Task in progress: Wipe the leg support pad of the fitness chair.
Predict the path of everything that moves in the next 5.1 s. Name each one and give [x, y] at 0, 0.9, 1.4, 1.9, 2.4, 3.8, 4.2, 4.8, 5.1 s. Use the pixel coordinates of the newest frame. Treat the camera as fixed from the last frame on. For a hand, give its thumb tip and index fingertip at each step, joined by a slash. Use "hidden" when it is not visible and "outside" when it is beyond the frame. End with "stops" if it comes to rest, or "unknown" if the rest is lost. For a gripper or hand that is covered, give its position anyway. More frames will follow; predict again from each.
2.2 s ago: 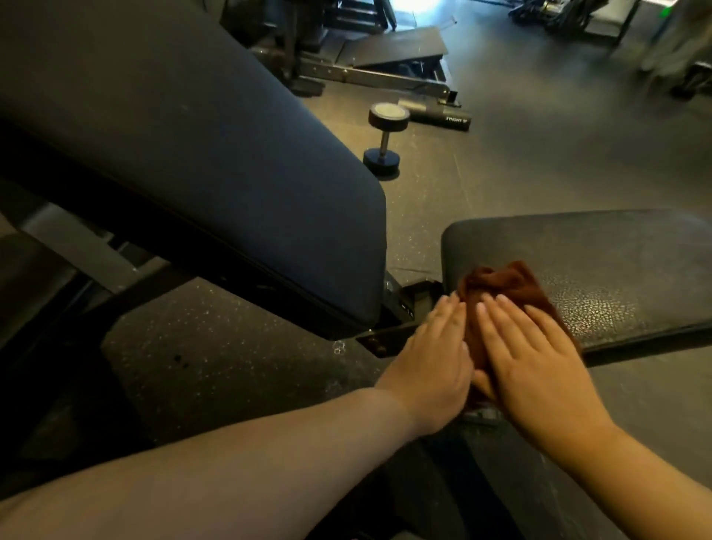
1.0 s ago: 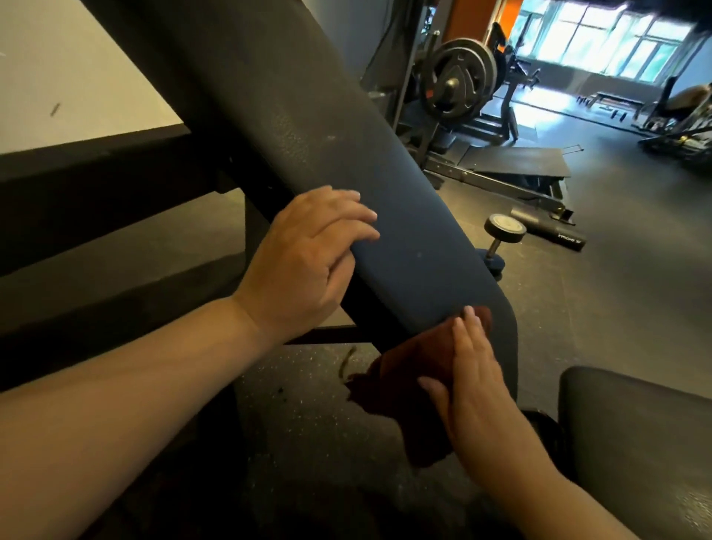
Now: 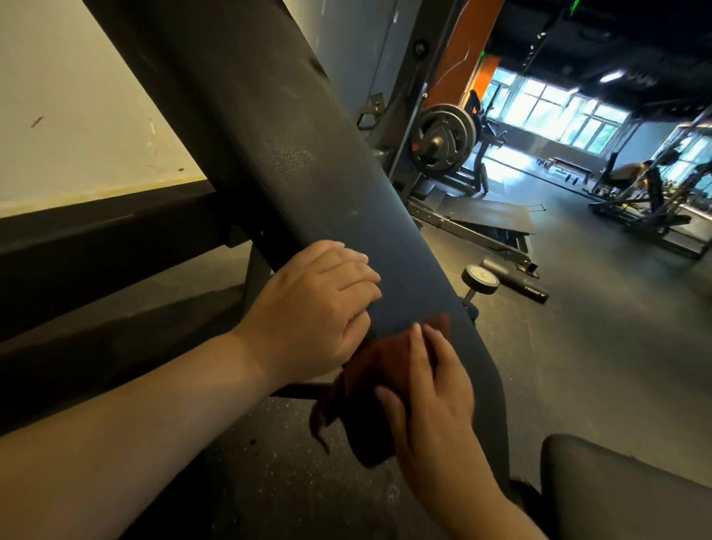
dark red cloth: [384, 379] [348, 331] [321, 334] [325, 293] [317, 294] [322, 265] [317, 241] [309, 131] [291, 152]
left hand: [365, 303]/[373, 294] [343, 260]/[352, 255] [320, 229]/[325, 226] [331, 227]/[338, 222] [324, 222]/[336, 217] [304, 183]/[310, 186] [298, 153]/[309, 144] [274, 58]/[285, 28] [260, 38]/[271, 2]
right hand: [373, 387]/[421, 319] [347, 337]/[400, 276] [333, 325]/[377, 262] [323, 293]/[362, 230] [316, 275]/[354, 214] [329, 201]/[342, 172] [321, 185]/[333, 142] [311, 76]/[317, 78] [279, 93]/[285, 52]

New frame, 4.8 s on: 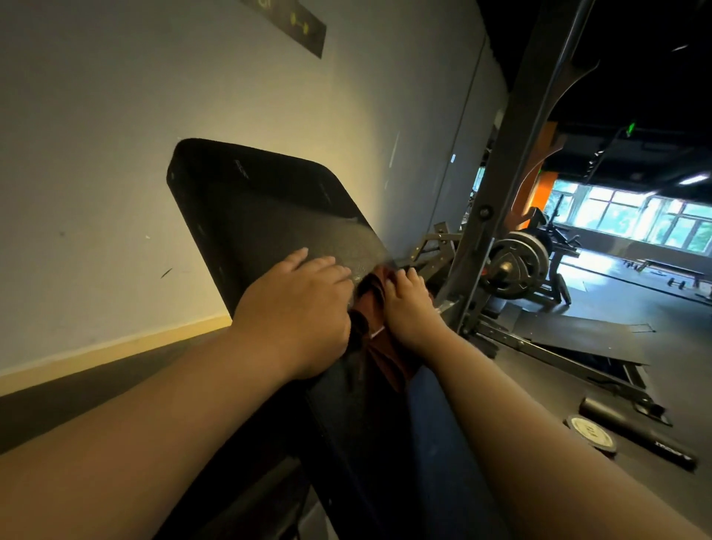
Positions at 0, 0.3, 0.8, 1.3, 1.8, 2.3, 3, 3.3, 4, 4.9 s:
dark red cloth: [380, 323] [364, 379] [352, 447] [328, 437] [294, 451] [286, 431] [299, 443] [351, 522] [301, 441] [267, 359]
left hand: [353, 298]/[364, 263] [342, 285]/[353, 248] [333, 324]/[339, 290] [328, 346]/[338, 318] [304, 328]/[321, 305] [305, 326]/[322, 299] [307, 330]/[319, 299] [305, 339]/[315, 306] [307, 332]/[321, 302] [235, 344]/[227, 302]
right hand: [384, 279]/[390, 272] [356, 325]/[363, 280] [342, 419]/[366, 349] [313, 447]/[366, 368] [296, 440]/[348, 362] [296, 401]/[330, 328] [301, 443]/[333, 365] outside/[376, 441] [304, 418]/[337, 364] [257, 384]/[281, 289]

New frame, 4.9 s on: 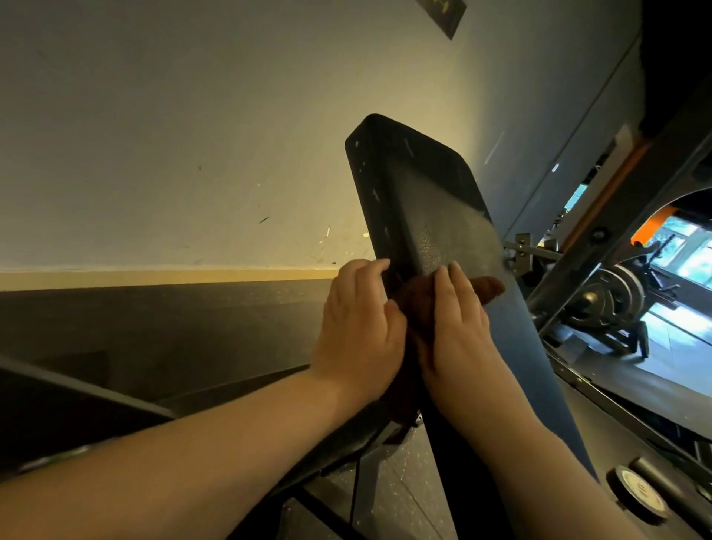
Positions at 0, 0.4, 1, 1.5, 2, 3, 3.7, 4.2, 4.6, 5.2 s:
dark red cloth: [417, 312] [374, 228] [346, 197] [345, 167] [354, 175] [372, 219] [413, 306] [408, 311] [454, 470] [456, 491]
left hand: [397, 293]/[392, 259] [376, 254]/[390, 245] [398, 185]/[355, 173] [385, 159]/[354, 140] [389, 169]/[357, 146] [409, 229]/[382, 197] [431, 308]/[406, 281] [380, 296]/[413, 317] [387, 328]/[397, 321] [426, 343]/[418, 303]
right hand: [406, 328]/[441, 259] [380, 228]/[406, 185] [428, 203]/[417, 184] [426, 173]/[408, 159] [432, 181]/[410, 166] [426, 258]/[424, 219] [466, 315]/[460, 302] [392, 327]/[446, 268] [456, 491]/[495, 397] [451, 513]/[500, 418]

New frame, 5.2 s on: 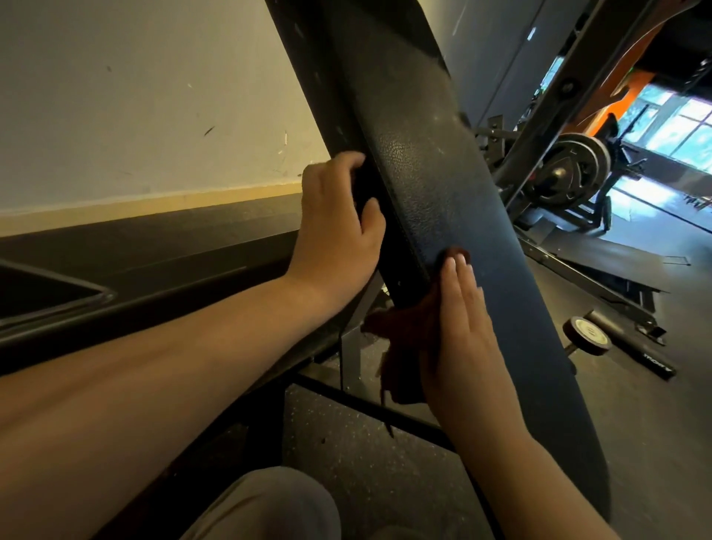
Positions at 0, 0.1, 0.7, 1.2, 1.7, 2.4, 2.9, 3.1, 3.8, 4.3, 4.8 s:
dark red cloth: [414, 328] [398, 302] [385, 272] [405, 305] [425, 364] [460, 414] [446, 404] [476, 448] [393, 296] [367, 199] [339, 156]
left hand: [375, 199]/[363, 157] [387, 192]/[389, 157] [408, 190]/[412, 186] [440, 227]/[438, 225] [461, 267]/[458, 240] [463, 272]/[460, 245] [444, 250]/[450, 243] [441, 252]/[451, 242] [417, 185]/[424, 167] [375, 92]/[384, 76] [341, 32]/[348, 6]
right hand: [413, 349]/[450, 255] [405, 297]/[441, 221] [386, 264]/[431, 198] [418, 300]/[455, 241] [439, 365]/[484, 298] [464, 432]/[517, 355] [452, 420]/[503, 346] [476, 463]/[518, 375] [408, 284]/[441, 208] [374, 202]/[407, 116] [324, 110]/[347, 32]

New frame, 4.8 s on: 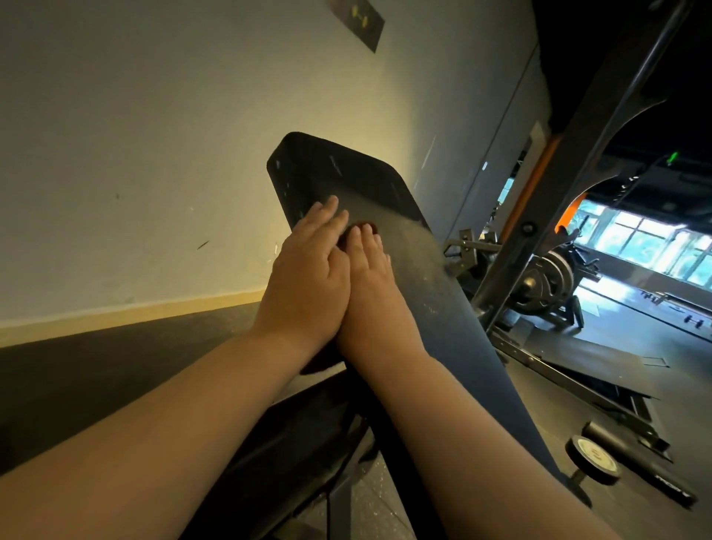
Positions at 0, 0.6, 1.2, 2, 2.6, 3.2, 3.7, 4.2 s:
dark red cloth: [336, 323] [270, 173] [274, 142] [305, 144] [354, 165] [381, 173] [384, 195] [412, 246]
left hand: [343, 233]/[347, 205] [265, 216]/[266, 199] [277, 157]/[278, 153] [307, 164]/[308, 133] [319, 153]/[311, 130] [361, 185]/[358, 159] [368, 183]/[369, 166] [394, 227]/[395, 204]
right hand: [323, 282]/[345, 220] [286, 176]/[312, 130] [279, 162]/[280, 103] [332, 186]/[310, 141] [371, 180]/[366, 154] [381, 198]/[368, 185] [372, 220]/[364, 209] [387, 277]/[378, 252]

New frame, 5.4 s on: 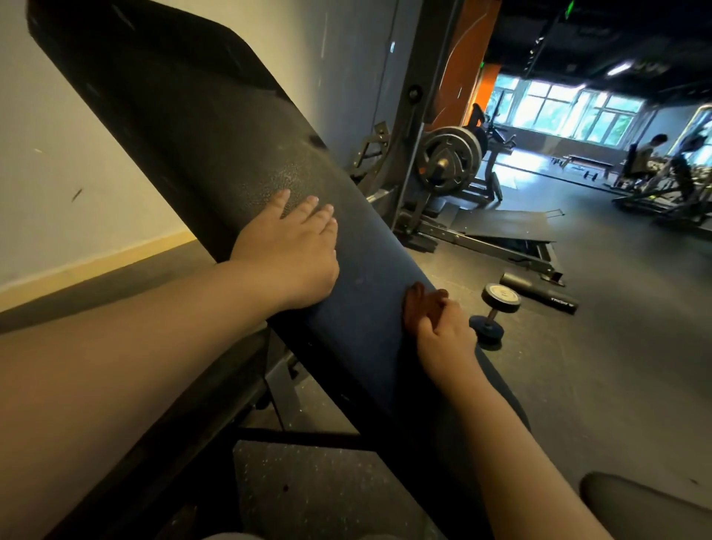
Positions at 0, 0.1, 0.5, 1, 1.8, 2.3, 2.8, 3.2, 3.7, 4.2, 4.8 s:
dark red cloth: [423, 308] [395, 292] [432, 332] [429, 347] [475, 388] [473, 401] [477, 397] [479, 399] [481, 411] [495, 399] [502, 427]
left hand: [336, 244]/[334, 208] [336, 245]/[335, 208] [364, 283]/[365, 243] [388, 322]/[390, 280] [417, 365]/[416, 318] [439, 395]/[428, 345] [467, 419]/[466, 370] [470, 414]/[467, 368] [469, 421]/[465, 371] [485, 413]/[481, 367] [483, 417]/[485, 374]
right hand: [417, 308]/[425, 299] [391, 297]/[399, 276] [432, 338]/[440, 327] [433, 354]/[435, 355] [474, 402]/[473, 381] [469, 414]/[471, 387] [476, 418]/[468, 386] [471, 413]/[469, 382] [472, 434]/[477, 395] [494, 414]/[496, 394] [497, 446]/[503, 413]

